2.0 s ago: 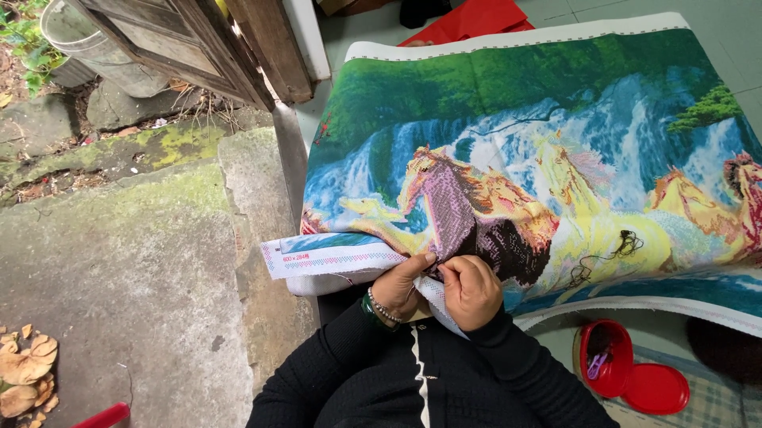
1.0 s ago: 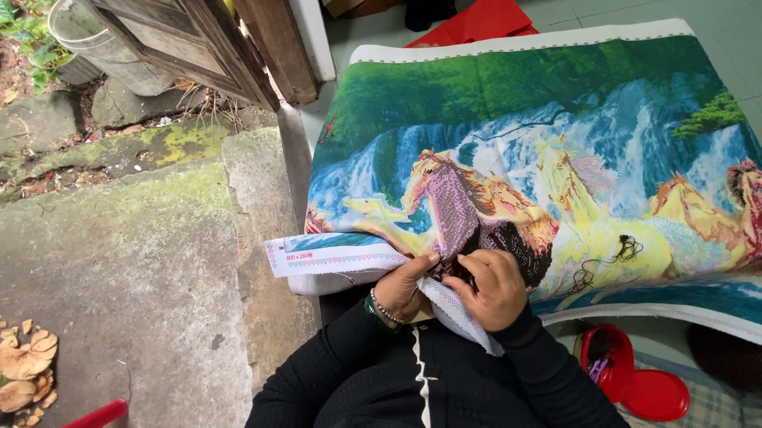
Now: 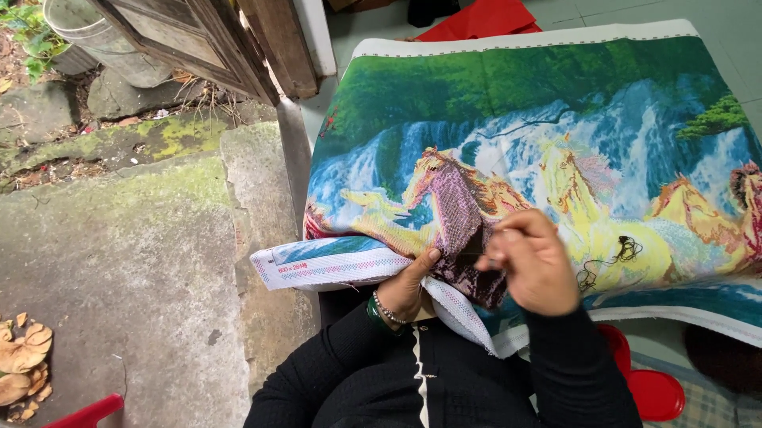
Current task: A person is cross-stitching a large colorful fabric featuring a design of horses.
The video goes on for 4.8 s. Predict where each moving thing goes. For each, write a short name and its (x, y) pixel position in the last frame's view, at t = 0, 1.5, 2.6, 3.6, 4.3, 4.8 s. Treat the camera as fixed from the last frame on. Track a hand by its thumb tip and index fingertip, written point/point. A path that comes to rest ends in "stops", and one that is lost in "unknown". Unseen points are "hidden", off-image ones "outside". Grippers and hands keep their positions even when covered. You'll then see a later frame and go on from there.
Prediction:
needle with dark thread: (486, 254) (454, 257) (450, 257) (448, 256) (477, 247) (526, 236)
left hand: (441, 247)/(440, 239) (450, 249)/(444, 230) (451, 254)/(454, 252) (453, 256)/(461, 256) (443, 242)/(452, 241) (437, 244)/(440, 233)
right hand: (503, 234)/(496, 228) (464, 257)/(460, 257) (458, 254)/(455, 258) (458, 250)/(460, 250) (503, 232)/(498, 234) (563, 225)/(564, 225)

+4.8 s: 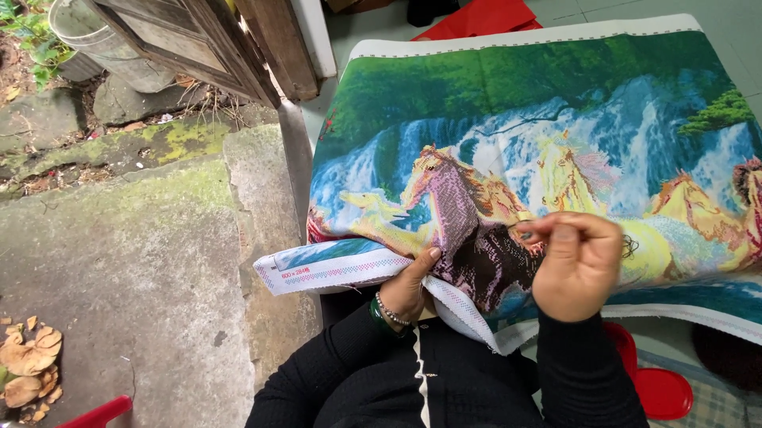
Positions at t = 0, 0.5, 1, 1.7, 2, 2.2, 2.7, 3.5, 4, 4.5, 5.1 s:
needle with dark thread: (524, 235) (449, 260) (450, 258) (449, 257) (449, 257) (449, 256) (442, 254) (432, 379) (457, 326) (451, 252) (449, 252)
left hand: (435, 243)/(440, 233) (454, 248)/(446, 233) (453, 247)/(447, 233) (453, 252)/(448, 236) (456, 252)/(450, 238) (454, 252)/(451, 239) (451, 257)/(452, 243) (436, 248)/(439, 236) (435, 249)/(440, 233) (444, 250)/(440, 235) (446, 248)/(439, 233)
right hand: (560, 224)/(561, 223) (458, 264)/(453, 260) (458, 260)/(453, 258) (458, 256)/(454, 257) (458, 256)/(453, 258) (456, 254)/(454, 256) (447, 257)/(447, 249) (440, 378)/(434, 374) (473, 331)/(458, 325) (461, 255)/(456, 251) (460, 255)/(455, 253)

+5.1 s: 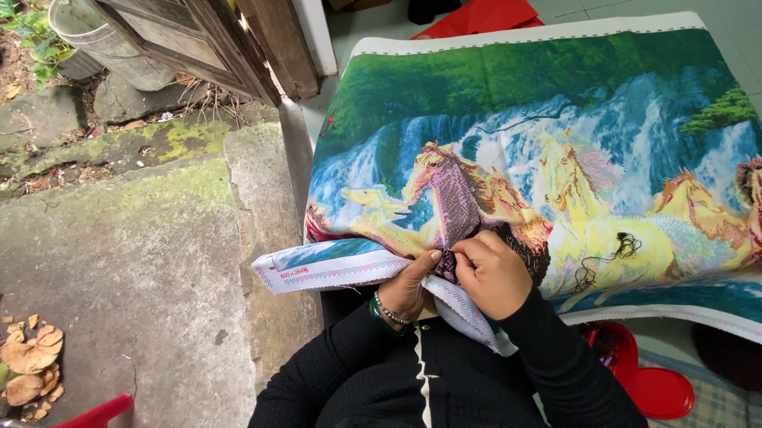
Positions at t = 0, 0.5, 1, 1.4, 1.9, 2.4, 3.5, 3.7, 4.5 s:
needle with dark thread: (450, 251) (450, 252) (450, 253) (449, 251) (437, 250) (533, 229) (450, 253) stops
left hand: (446, 247)/(439, 231) (446, 248)/(446, 243) (447, 246)/(449, 244) (447, 253)/(448, 248) (444, 251)/(452, 243) (433, 246)/(437, 231) stops
right hand: (460, 254)/(456, 251) (460, 253)/(455, 253) (460, 250)/(454, 251) (458, 248)/(452, 251) (449, 254)/(444, 251) (571, 219)/(577, 218) (458, 259)/(453, 255) (458, 258)/(453, 254) (454, 252)/(451, 253)

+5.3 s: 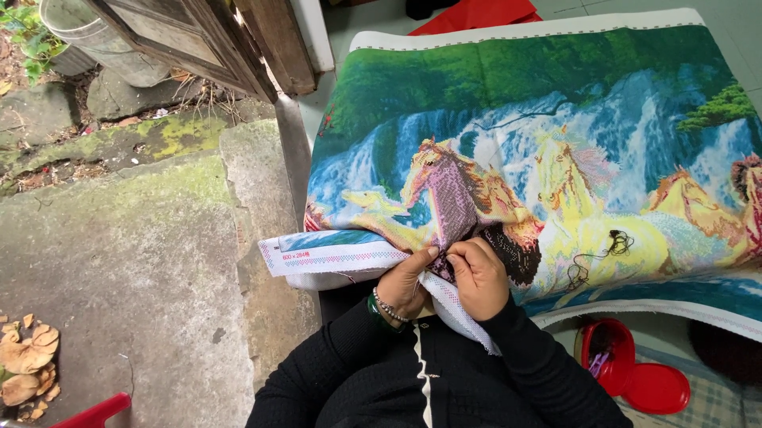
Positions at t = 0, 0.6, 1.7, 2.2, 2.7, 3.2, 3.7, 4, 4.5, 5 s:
needle with dark thread: (444, 256) (443, 255) (451, 258) (446, 258) (445, 256) (446, 257) (444, 256) (448, 255) (434, 250) (509, 252)
right hand: (453, 252)/(449, 255) (451, 253)/(456, 247) (456, 261)/(453, 252) (452, 256)/(453, 255) (453, 254)/(450, 254) (452, 254)/(450, 253) (451, 253)/(450, 253) (456, 255)/(459, 250) (437, 245)/(437, 245) (535, 259)/(531, 253)

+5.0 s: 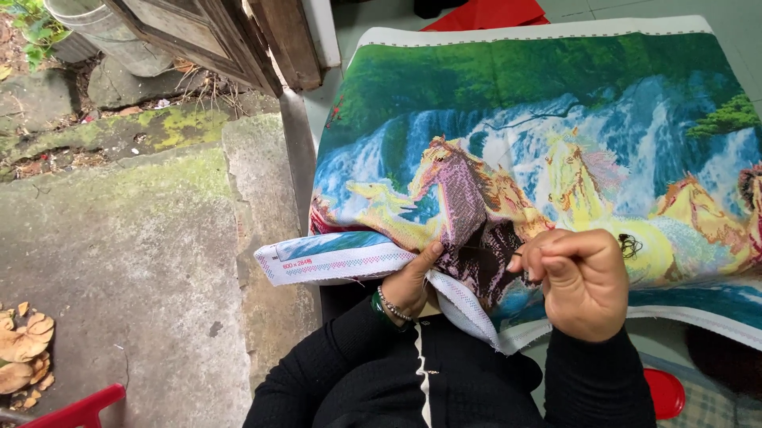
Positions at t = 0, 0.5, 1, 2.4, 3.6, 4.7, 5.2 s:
needle with dark thread: (522, 252) (467, 248) (453, 246) stops
left hand: (438, 243)/(439, 229) (434, 227)/(442, 229) (443, 238)/(439, 222) (451, 253)/(452, 238) (436, 234)/(448, 231) (442, 241)/(438, 227) (441, 239)/(443, 231)
right hand: (548, 259)/(543, 254) (484, 251)/(469, 248) (464, 248)/(460, 246) (460, 246)/(457, 250) (466, 242)/(466, 244) (463, 248)/(459, 245) (462, 249)/(459, 247)

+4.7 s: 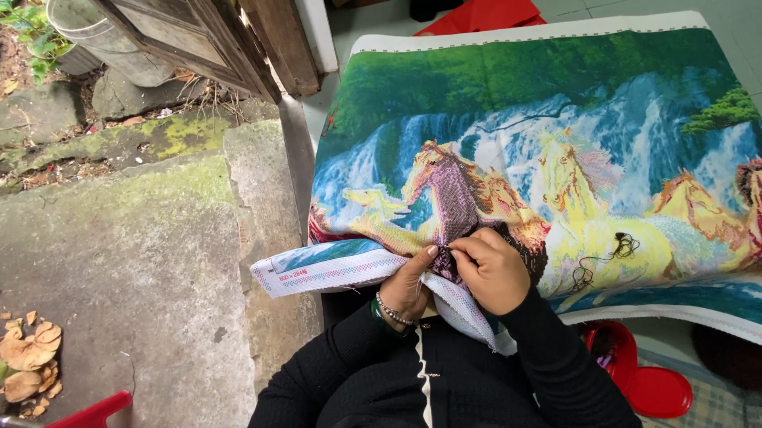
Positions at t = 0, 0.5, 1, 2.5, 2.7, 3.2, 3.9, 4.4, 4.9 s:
needle with dark thread: (446, 247) (446, 248) (447, 248) (497, 222) (518, 201) (448, 255) (448, 247) stops
left hand: (436, 243)/(433, 229) (436, 241)/(438, 233) (446, 249)/(447, 238) (432, 240)/(438, 233) (433, 243)/(436, 236) (442, 246)/(438, 233) stops
right hand: (458, 250)/(453, 247) (456, 250)/(453, 248) (455, 246)/(451, 248) (522, 206)/(526, 202) (568, 185)/(572, 187) (462, 256)/(452, 254) (459, 250)/(454, 248) stops

